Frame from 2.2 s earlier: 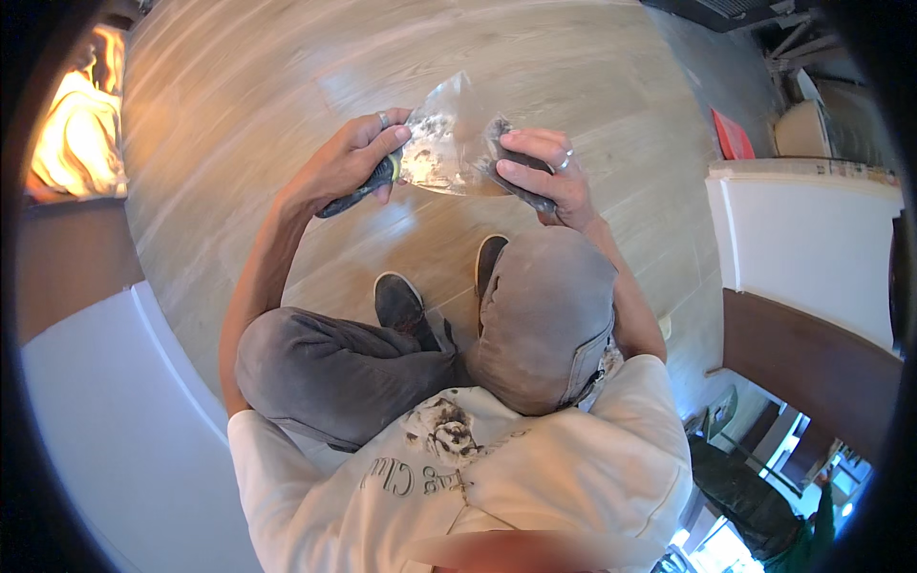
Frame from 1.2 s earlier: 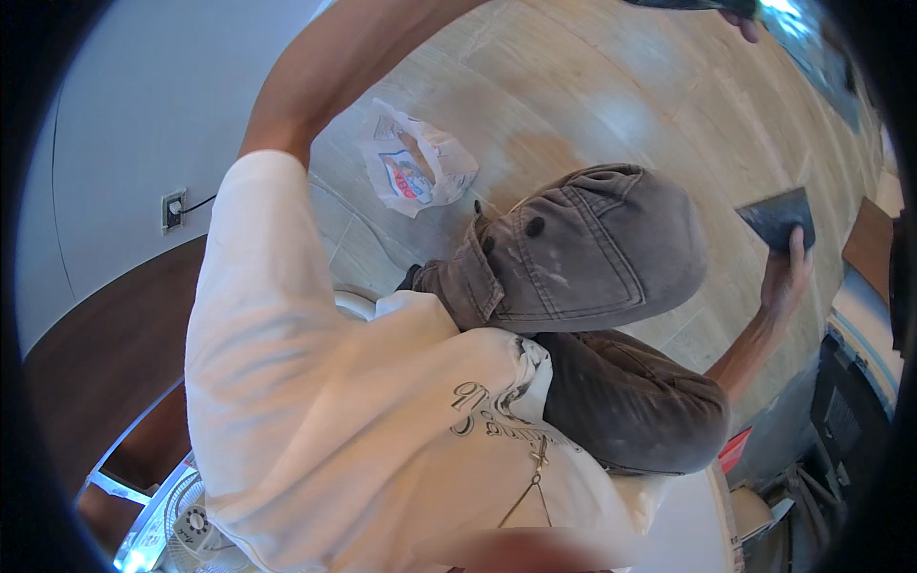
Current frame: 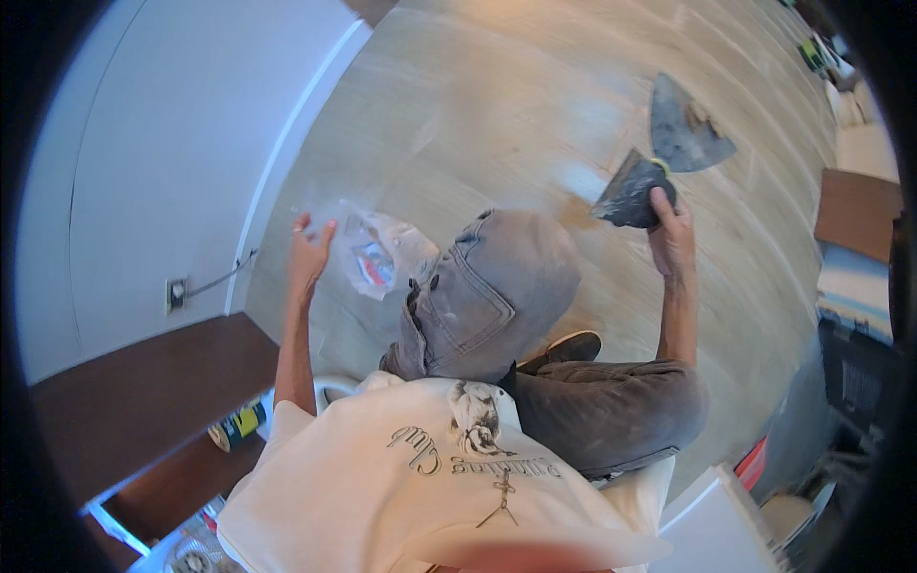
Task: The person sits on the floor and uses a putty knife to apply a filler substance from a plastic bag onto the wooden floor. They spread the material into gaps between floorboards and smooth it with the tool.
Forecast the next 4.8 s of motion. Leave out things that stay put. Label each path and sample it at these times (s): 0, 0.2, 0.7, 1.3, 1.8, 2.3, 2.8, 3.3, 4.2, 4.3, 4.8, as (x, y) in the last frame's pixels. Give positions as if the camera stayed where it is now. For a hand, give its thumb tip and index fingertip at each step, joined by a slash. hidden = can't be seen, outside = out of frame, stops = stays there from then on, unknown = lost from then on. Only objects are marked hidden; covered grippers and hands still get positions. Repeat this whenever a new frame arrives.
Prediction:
wide putty knife with black and green handle: (679, 140) (682, 133) (702, 180) (696, 178) (650, 136) (628, 128) (613, 86) (588, 81) (653, 141) (635, 129) (632, 154)
small dark flat scraper: (635, 192) (636, 180) (657, 208) (646, 182) (601, 162) (587, 160) (597, 189) (579, 178) (568, 204) (575, 202) (629, 241)
plastic bag of filler powder: (378, 252) (378, 248) (362, 110) (517, 28) stops
left hand: (334, 223)/(308, 211) (350, 250)/(349, 255) (326, 107)/(330, 113) (445, 56)/(454, 59) (613, 112)/(623, 135) (613, 127)/(615, 144) (607, 86)/(613, 105) (584, 78)/(577, 93) (646, 134)/(636, 143) (632, 121)/(626, 132) (616, 151)/(613, 156)
right hand: (658, 190)/(644, 177) (660, 180)/(648, 166) (675, 209)/(669, 198) (649, 188)/(648, 187) (616, 160)/(614, 157) (599, 151)/(597, 149) (615, 182)/(615, 178) (585, 179)/(592, 174) (572, 203)/(586, 199) (575, 202)/(595, 199) (639, 242)/(649, 244)

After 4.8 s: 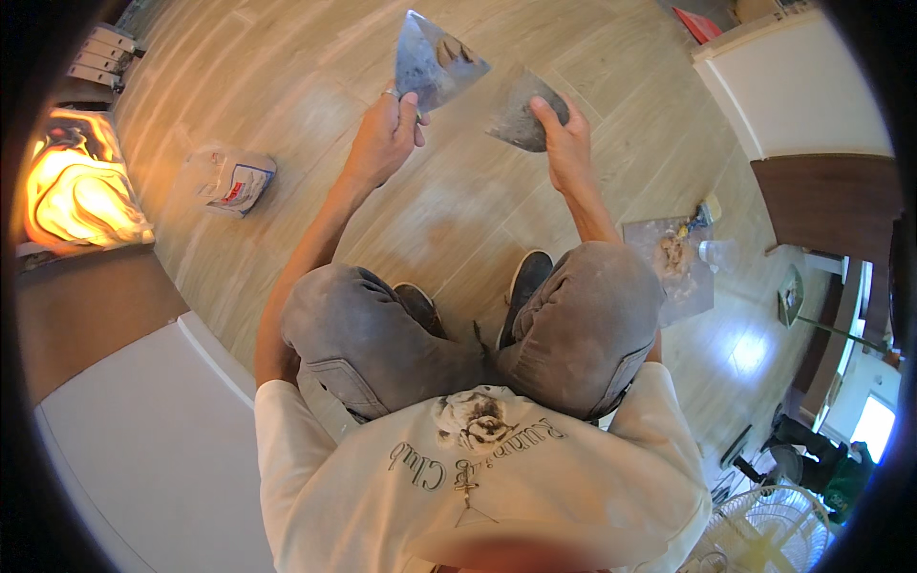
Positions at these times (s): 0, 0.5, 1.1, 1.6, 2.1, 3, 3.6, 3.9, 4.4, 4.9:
wide putty knife with black and green handle: (424, 79) (454, 100) (455, 140) (456, 144) (331, 137) (317, 205) (311, 225) (309, 228) stops
small dark flat scraper: (527, 112) (507, 99) (538, 112) (561, 108) (538, 80) (490, 125) (475, 150) (468, 151) (456, 159) (454, 134)
left hand: (417, 97)/(419, 103) (440, 131)/(429, 119) (442, 126)/(444, 161) (444, 126)/(444, 162) (322, 119)/(335, 154) (305, 200)/(320, 226) (297, 229)/(315, 248) stops
right hand: (534, 100)/(533, 90) (507, 86)/(507, 74) (555, 123)/(538, 99) (586, 129)/(568, 107) (529, 83)/(511, 68) (505, 119)/(485, 117) (491, 142)/(466, 139) (486, 145)/(462, 141) (465, 155)/(446, 149) (472, 140)/(446, 134)

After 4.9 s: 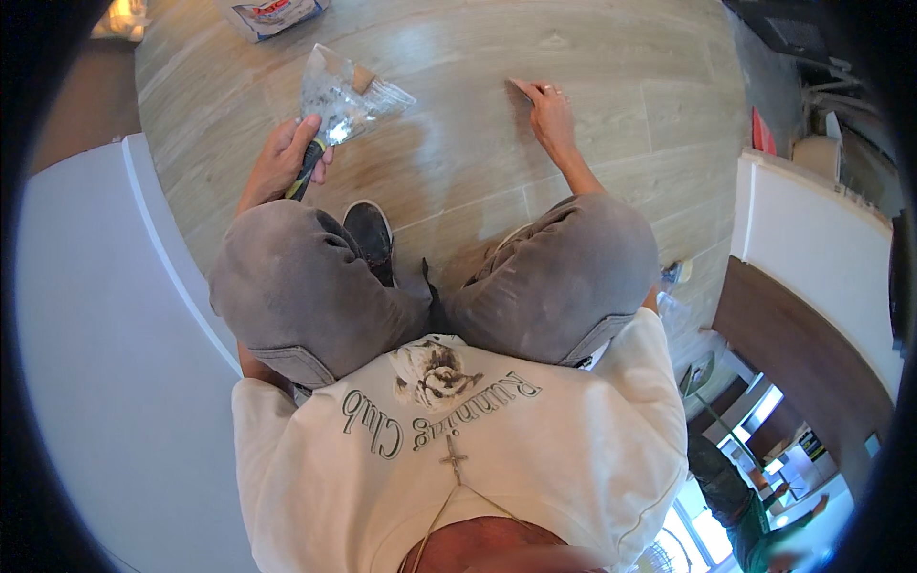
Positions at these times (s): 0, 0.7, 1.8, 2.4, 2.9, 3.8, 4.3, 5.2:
wide putty knife with black and green handle: (335, 115) (338, 114) (333, 111) (333, 107) (336, 104) (423, 99) (415, 80) (308, 117)
small dark flat scraper: (521, 92) (475, 128) (495, 101) (491, 96) (479, 107) (539, 115) (467, 110) (455, 116)
left hand: (319, 114)/(328, 141) (321, 113)/(329, 140) (317, 110)/(325, 135) (313, 111)/(322, 137) (315, 107)/(324, 130) (412, 80)/(415, 83) (415, 72)/(404, 64) (291, 117)/(297, 116)
right hand: (534, 107)/(514, 87) (484, 121)/(477, 106) (506, 105)/(496, 88) (499, 109)/(482, 92) (477, 112)/(466, 97) (541, 118)/(515, 105) (504, 115)/(465, 104) (473, 117)/(449, 100)

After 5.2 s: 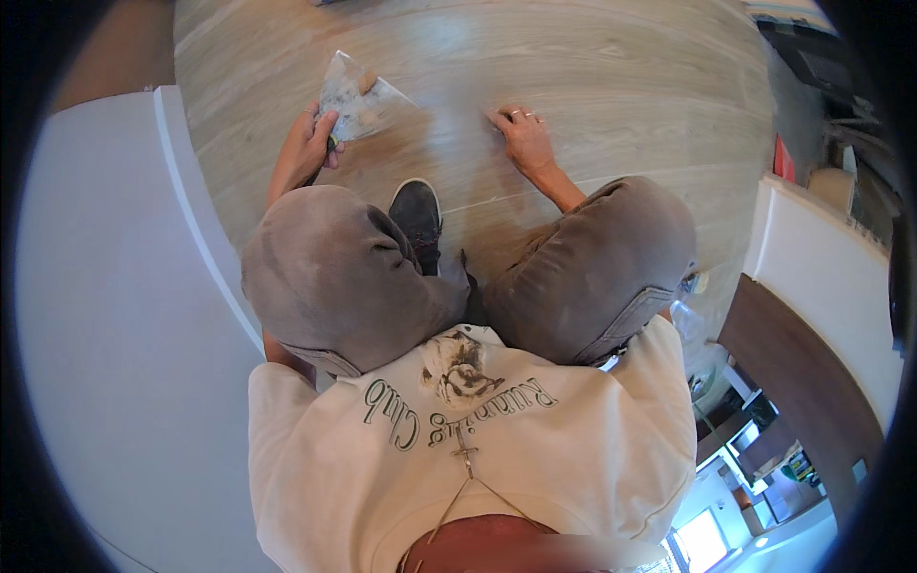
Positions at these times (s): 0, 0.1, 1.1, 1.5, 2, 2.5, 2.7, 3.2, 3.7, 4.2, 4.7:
wide putty knife with black and green handle: (351, 112) (347, 113) (361, 115) (473, 70) (632, 155) (638, 275) (631, 248) (612, 170) (608, 184) (612, 188) (631, 238)
small dark flat scraper: (496, 123) (505, 105) (479, 91) (576, 110) (662, 260) (643, 296) (636, 314) (639, 323) (632, 318) (618, 302) (642, 318)
left hand: (334, 110)/(339, 109) (331, 114)/(335, 112) (348, 107)/(356, 113) (473, 52)/(467, 67) (651, 148)/(634, 143) (642, 263)/(629, 258) (635, 239)/(622, 235) (622, 161)/(611, 156) (621, 176)/(608, 169) (623, 178)/(609, 172) (645, 227)/(633, 226)
right hand: (513, 126)/(492, 106) (514, 119)/(493, 99) (494, 113)/(475, 94) (574, 138)/(561, 110) (655, 266)/(665, 252) (639, 308)/(650, 294) (637, 315)/(641, 309) (634, 325)/(640, 313) (632, 320)/(637, 316) (626, 305)/(623, 303) (649, 320)/(649, 313)

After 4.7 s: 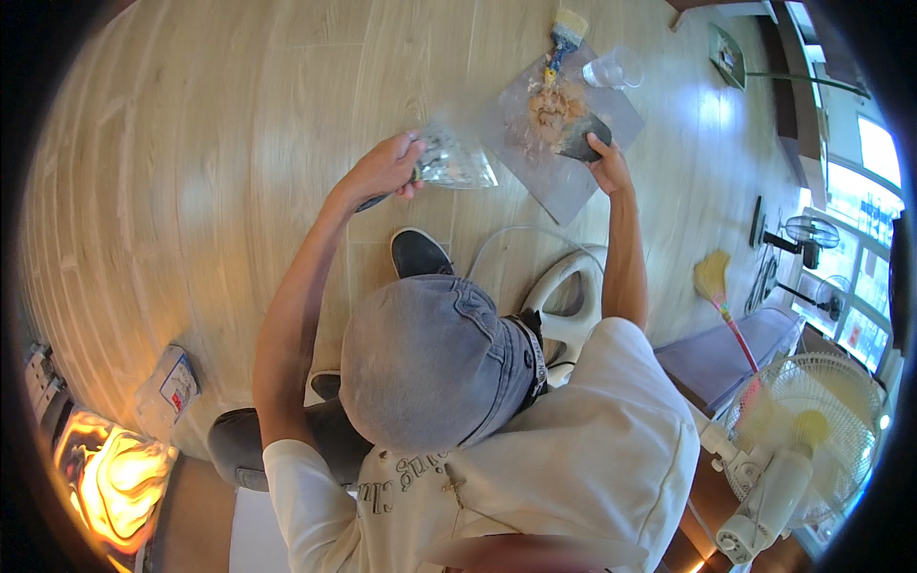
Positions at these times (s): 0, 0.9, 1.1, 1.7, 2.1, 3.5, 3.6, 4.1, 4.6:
wide putty knife with black and green handle: (437, 165) (205, 221) (174, 329) (215, 389) (239, 418) (255, 440) stops
small dark flat scraper: (583, 139) (395, 60) (262, 136) (230, 364) (265, 292) (257, 239) (267, 242) (262, 281) (271, 324)
left hand: (423, 145)/(425, 152) (179, 219)/(201, 220) (153, 328)/(171, 324) (199, 397)/(208, 380) (229, 427)/(236, 414) (247, 454)/(247, 436) stops
right hand: (589, 133)/(584, 123) (395, 68)/(384, 51) (275, 138)/(263, 113) (223, 347)/(223, 373) (278, 275)/(259, 293) (274, 228)/(250, 245) (278, 227)/(257, 243) (270, 275)/(257, 269) (280, 314)/(265, 328)

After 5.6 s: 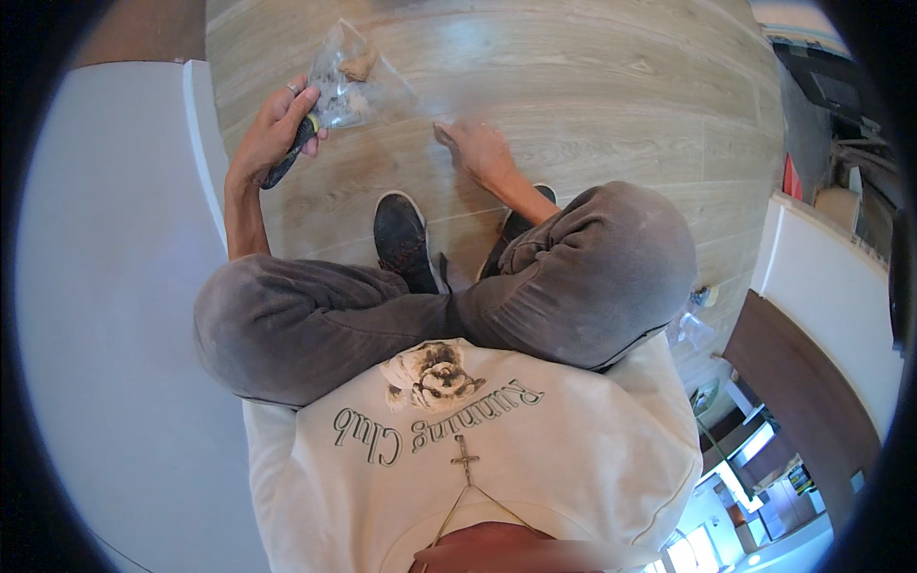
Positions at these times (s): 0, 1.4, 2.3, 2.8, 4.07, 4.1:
small dark flat scraper: (447, 136) (460, 131) (477, 122) (455, 127) (464, 77) (463, 81)
right hand: (465, 145)/(451, 123) (468, 142)/(445, 123) (494, 135)/(477, 109) (458, 144)/(438, 128) (464, 92)/(444, 69) (460, 98)/(439, 78)

